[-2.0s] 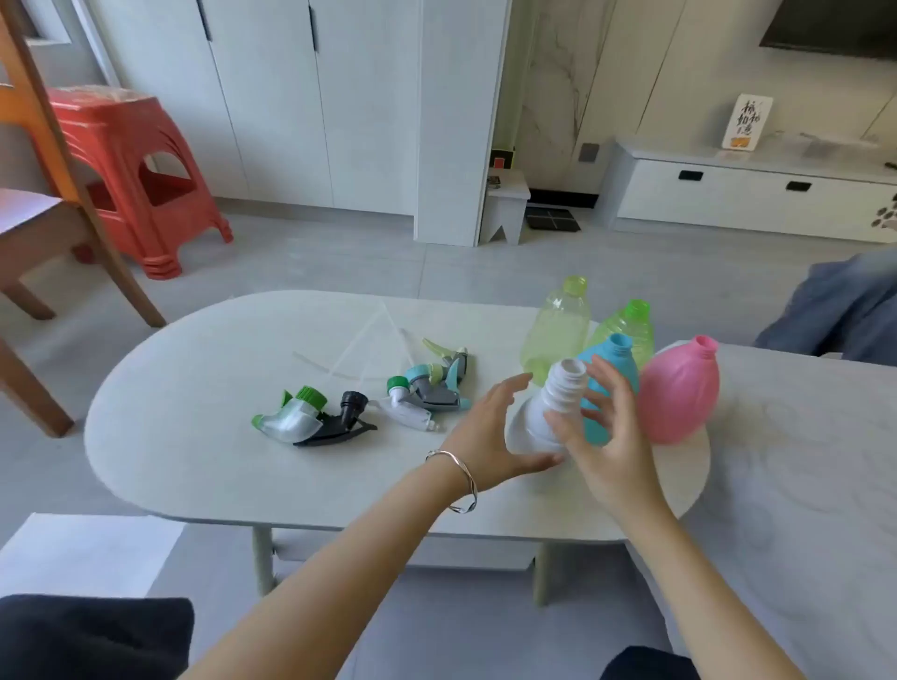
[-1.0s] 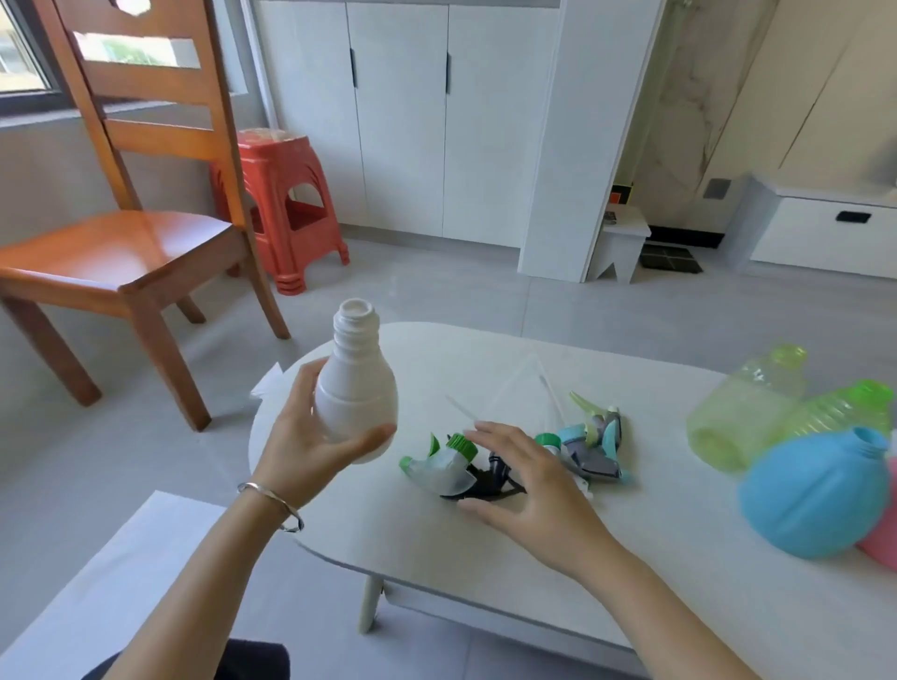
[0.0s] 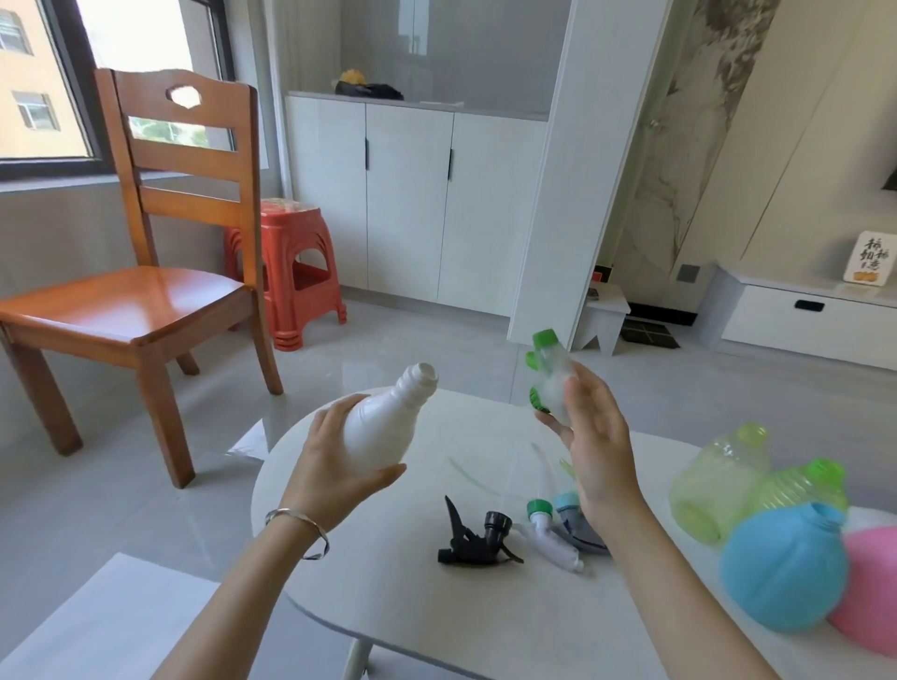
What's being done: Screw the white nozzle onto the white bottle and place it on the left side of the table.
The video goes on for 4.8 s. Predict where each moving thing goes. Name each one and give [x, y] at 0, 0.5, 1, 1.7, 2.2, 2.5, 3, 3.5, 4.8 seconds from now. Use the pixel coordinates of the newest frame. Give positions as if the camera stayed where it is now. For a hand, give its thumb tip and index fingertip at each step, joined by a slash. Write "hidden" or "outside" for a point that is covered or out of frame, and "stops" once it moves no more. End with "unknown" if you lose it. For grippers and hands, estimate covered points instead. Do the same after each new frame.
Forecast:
white plastic bottle: [381, 425] [399, 430] [376, 432] [434, 451] [434, 440] [438, 446] [445, 452] [443, 447] [446, 441]
translucent white spray nozzle with green tip: [551, 376] [609, 383] [611, 376] [558, 395] [560, 401] [561, 402] [565, 409] [556, 393] [557, 382]
left hand: [405, 469]/[375, 399] [411, 474]/[376, 410] [390, 474]/[353, 416] [431, 470]/[406, 397] [409, 432]/[416, 419] [413, 426]/[411, 422] [408, 419]/[428, 427] [412, 429]/[426, 428] [427, 453]/[419, 422]
right hand: [569, 379]/[556, 360] [593, 384]/[587, 366] [596, 378]/[585, 362] [526, 418]/[527, 394] [530, 423]/[522, 412] [536, 424]/[529, 415] [534, 422]/[528, 420] [529, 411]/[520, 398] [530, 387]/[511, 385]

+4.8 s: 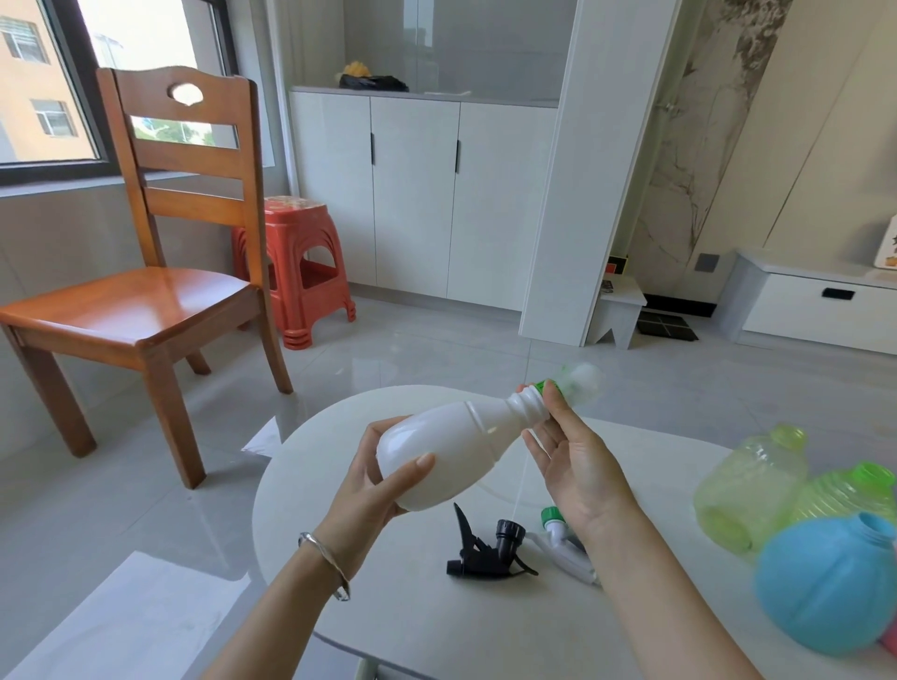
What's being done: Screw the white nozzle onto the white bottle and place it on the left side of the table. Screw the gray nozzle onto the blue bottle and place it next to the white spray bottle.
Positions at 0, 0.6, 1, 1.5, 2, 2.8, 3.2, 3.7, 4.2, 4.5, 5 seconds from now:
white plastic bottle: [451, 449] [394, 399] [347, 387] [340, 395] stops
translucent white spray nozzle with green tip: [572, 384] [473, 307] [380, 301] [345, 314] [349, 311] [337, 309] stops
blue plastic bottle: [827, 583] [827, 583] [827, 583] [827, 583] [827, 583] [827, 583] [827, 583] [827, 583] [820, 583] [774, 542] [516, 465]
left hand: [430, 463]/[423, 427] [406, 424]/[375, 382] [357, 408]/[341, 366] [347, 418]/[336, 383] [349, 415]/[335, 381] [372, 432]/[348, 397] [562, 468]/[523, 417] [761, 553]/[700, 483] [822, 634]/[749, 524] [796, 625]/[720, 487] [540, 535]/[496, 430]
right hand: [543, 390]/[522, 387] [406, 384]/[413, 362] [340, 376]/[356, 352] [332, 394]/[345, 366] [334, 392]/[347, 362] [490, 414]/[496, 379] [668, 475]/[680, 432] [802, 522]/[859, 463] [782, 589]/[831, 528] [777, 547]/[804, 501] [612, 556]/[615, 501]

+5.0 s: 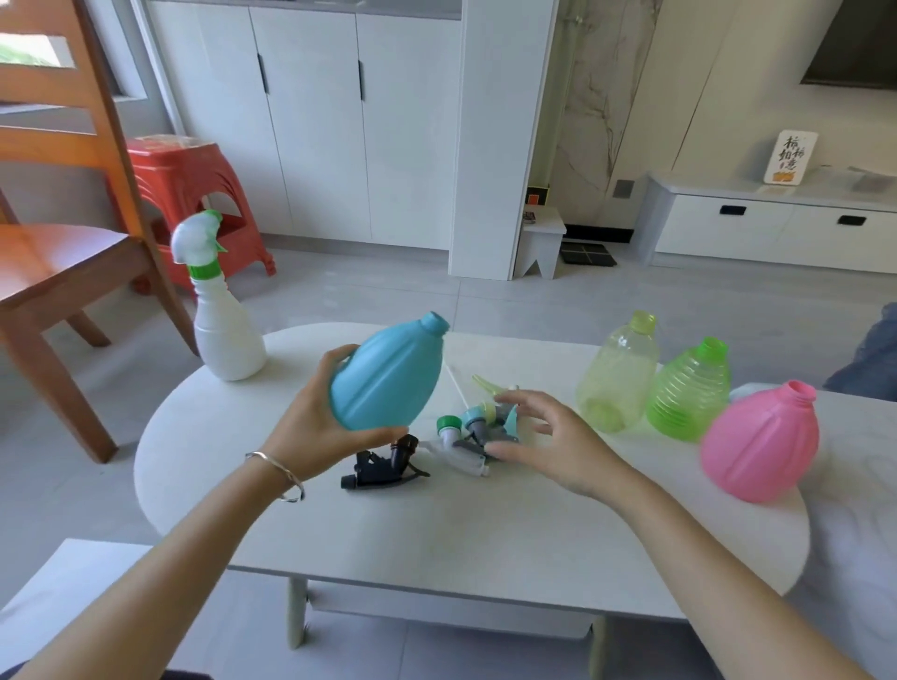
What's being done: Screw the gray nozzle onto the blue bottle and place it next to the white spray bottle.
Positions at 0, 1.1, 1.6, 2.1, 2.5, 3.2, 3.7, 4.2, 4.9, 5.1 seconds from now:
blue plastic bottle: [388, 374] [345, 377] [332, 383] [372, 413] [364, 407] [378, 384] [378, 413] [377, 403] [363, 386] [356, 388]
gray spray nozzle with blue trigger: [489, 432] [514, 365] [531, 356] [478, 384] [470, 383] [485, 375] [480, 384] [479, 381] [468, 370] [463, 371]
left hand: [409, 434]/[369, 345] [362, 429]/[323, 352] [347, 431]/[311, 359] [362, 448]/[358, 374] [330, 371]/[360, 388] [341, 383]/[364, 361] [343, 380]/[376, 387] [360, 396]/[362, 379] [352, 408]/[331, 351] [346, 403]/[334, 355]
right hand: [485, 445]/[491, 399] [524, 341]/[506, 340] [539, 333]/[525, 340] [464, 379]/[457, 366] [449, 390]/[444, 363] [454, 383]/[458, 366] [446, 393]/[454, 379] [445, 390]/[452, 378] [437, 369]/[443, 367] [431, 371]/[437, 364]

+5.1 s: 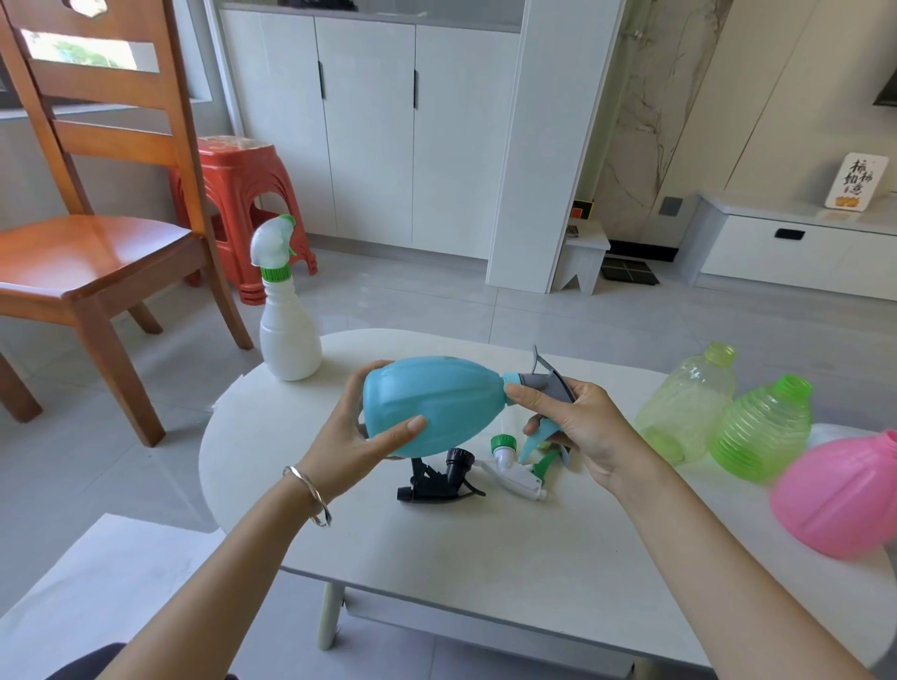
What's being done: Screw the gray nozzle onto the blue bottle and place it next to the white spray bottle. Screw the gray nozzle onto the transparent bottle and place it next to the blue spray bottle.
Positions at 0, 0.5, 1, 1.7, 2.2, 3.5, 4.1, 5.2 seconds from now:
blue plastic bottle: [432, 404] [393, 374] [348, 332] [349, 347] [345, 348] [349, 340] stops
gray spray nozzle with blue trigger: [542, 395] [486, 334] [412, 261] [358, 273] [351, 275] stops
transparent yellowish bottle: [685, 404] [685, 404] [685, 404] [685, 404] [685, 404] [685, 404] [685, 404] [502, 372]
left hand: [421, 419]/[405, 367] [358, 356]/[374, 353] [351, 362]/[314, 317] [295, 340]/[261, 305] [299, 346]/[269, 307] [335, 367]/[292, 324] [530, 400]/[490, 355] [542, 414]/[504, 345]
right hand: [507, 393]/[507, 383] [480, 352]/[501, 333] [342, 313]/[365, 314] [333, 364]/[353, 310] [333, 367]/[348, 310] [428, 364]/[449, 308] [657, 369]/[727, 320] [565, 360]/[556, 342]

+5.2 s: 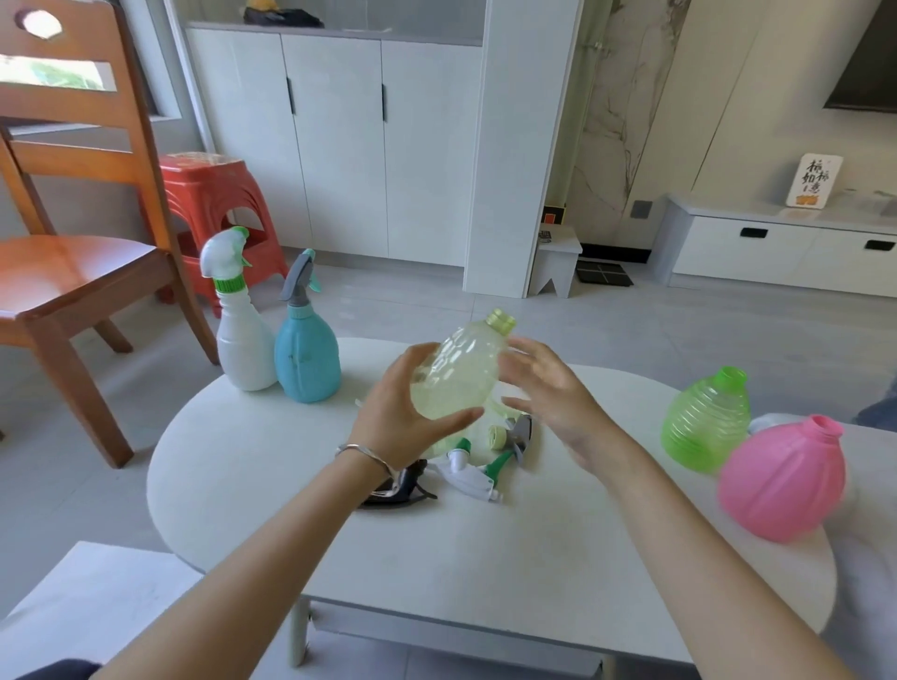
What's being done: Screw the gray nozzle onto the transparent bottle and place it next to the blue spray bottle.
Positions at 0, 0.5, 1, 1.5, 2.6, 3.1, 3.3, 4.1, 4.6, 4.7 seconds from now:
transparent yellowish bottle: [457, 376] [393, 369] [378, 364] [366, 366] [374, 359] [388, 367] [399, 375] [391, 384] [381, 384] [384, 386]
gray spray nozzle with pale green trigger: [513, 433] [512, 430] [505, 424] [485, 409] [535, 381] [617, 348] [641, 345] [640, 340] [630, 335] [623, 332]
left hand: [481, 413]/[445, 347] [406, 409]/[376, 344] [391, 400]/[358, 338] [379, 401]/[346, 340] [383, 395]/[355, 326] [396, 408]/[366, 343] [407, 416]/[381, 349] [397, 422]/[369, 359] [387, 419]/[357, 358] [386, 424]/[360, 359]
right hand: [496, 359]/[498, 343] [489, 413]/[516, 441] [482, 427]/[505, 427] [478, 408]/[519, 424] [497, 392]/[530, 381] [579, 365]/[608, 353] [596, 359]/[631, 351] [601, 336]/[625, 334] [592, 333]/[615, 332] [584, 333]/[605, 332]

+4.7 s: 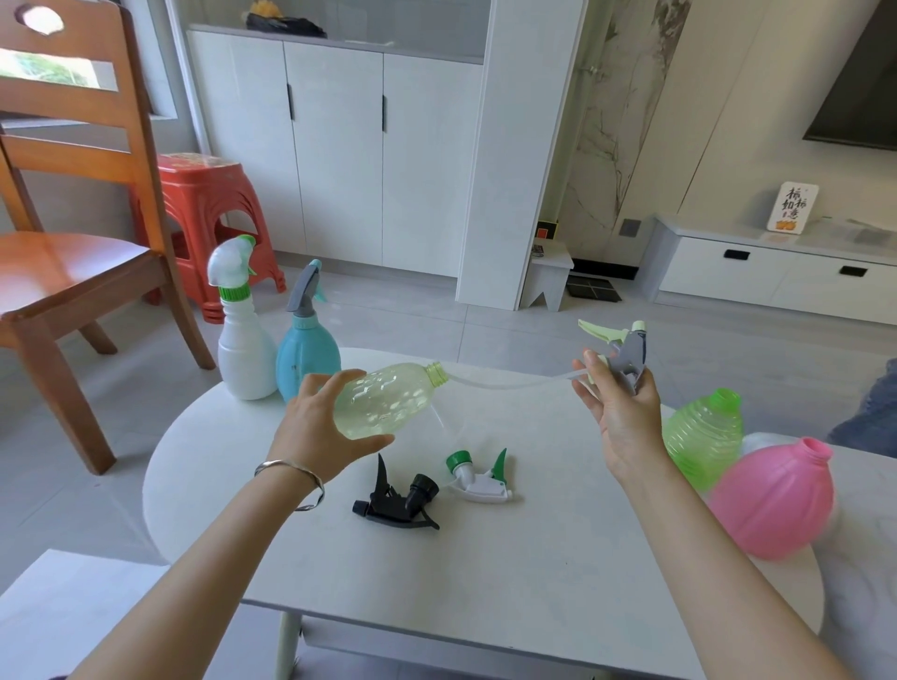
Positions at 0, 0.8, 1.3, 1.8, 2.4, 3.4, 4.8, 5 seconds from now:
transparent yellowish bottle: [385, 398] [397, 414] [385, 411] [391, 430] [392, 402] [376, 402] [369, 405] [354, 422]
gray spray nozzle with pale green trigger: [625, 353] [509, 337] [494, 344] [489, 332] [502, 352] [498, 357] [469, 329] [446, 322]
left hand: [392, 438]/[366, 373] [389, 420]/[372, 368] [366, 386]/[365, 389] [362, 408]/[391, 461] [361, 384]/[367, 376] [363, 448]/[342, 358] [328, 381]/[354, 402] [351, 424]/[347, 364]
right hand: [588, 353]/[608, 352] [479, 380]/[480, 353] [460, 383]/[464, 365] [459, 380]/[452, 348] [474, 368]/[474, 361] [462, 372]/[467, 374] [434, 344]/[429, 340] [406, 340]/[406, 343]

